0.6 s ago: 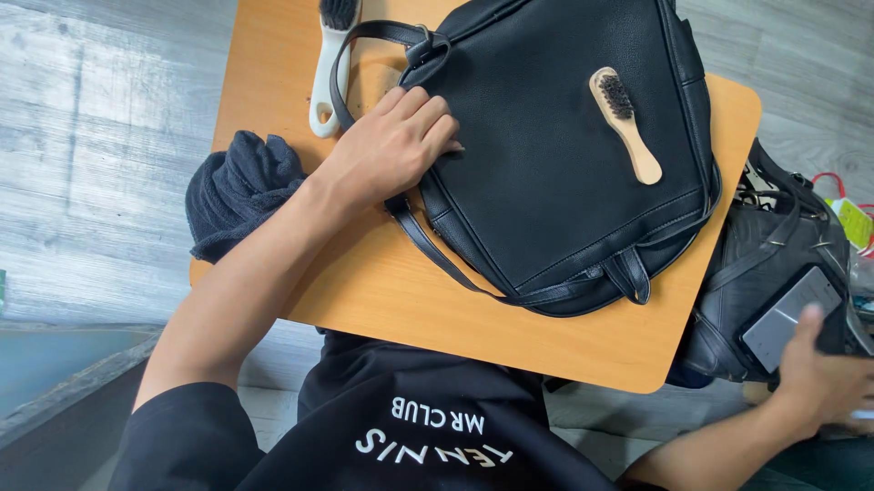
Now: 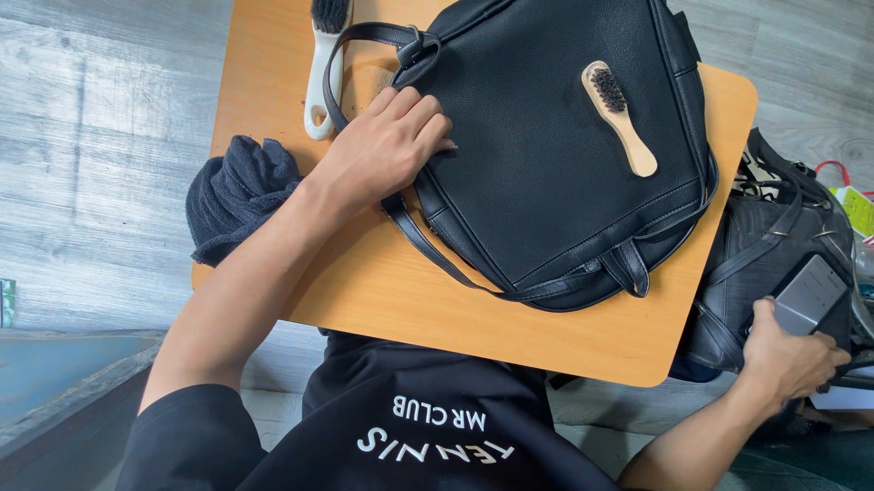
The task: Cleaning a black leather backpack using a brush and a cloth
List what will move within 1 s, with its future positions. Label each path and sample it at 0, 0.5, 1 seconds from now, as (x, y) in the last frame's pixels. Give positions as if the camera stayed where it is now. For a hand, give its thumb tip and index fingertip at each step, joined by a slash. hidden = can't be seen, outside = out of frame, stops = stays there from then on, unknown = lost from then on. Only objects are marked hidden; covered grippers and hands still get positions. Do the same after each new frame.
dark smartphone: (802, 306) (792, 340) (664, 433)
right hand: (768, 298)/(811, 342) (751, 344)/(821, 355) (679, 472)/(659, 401)

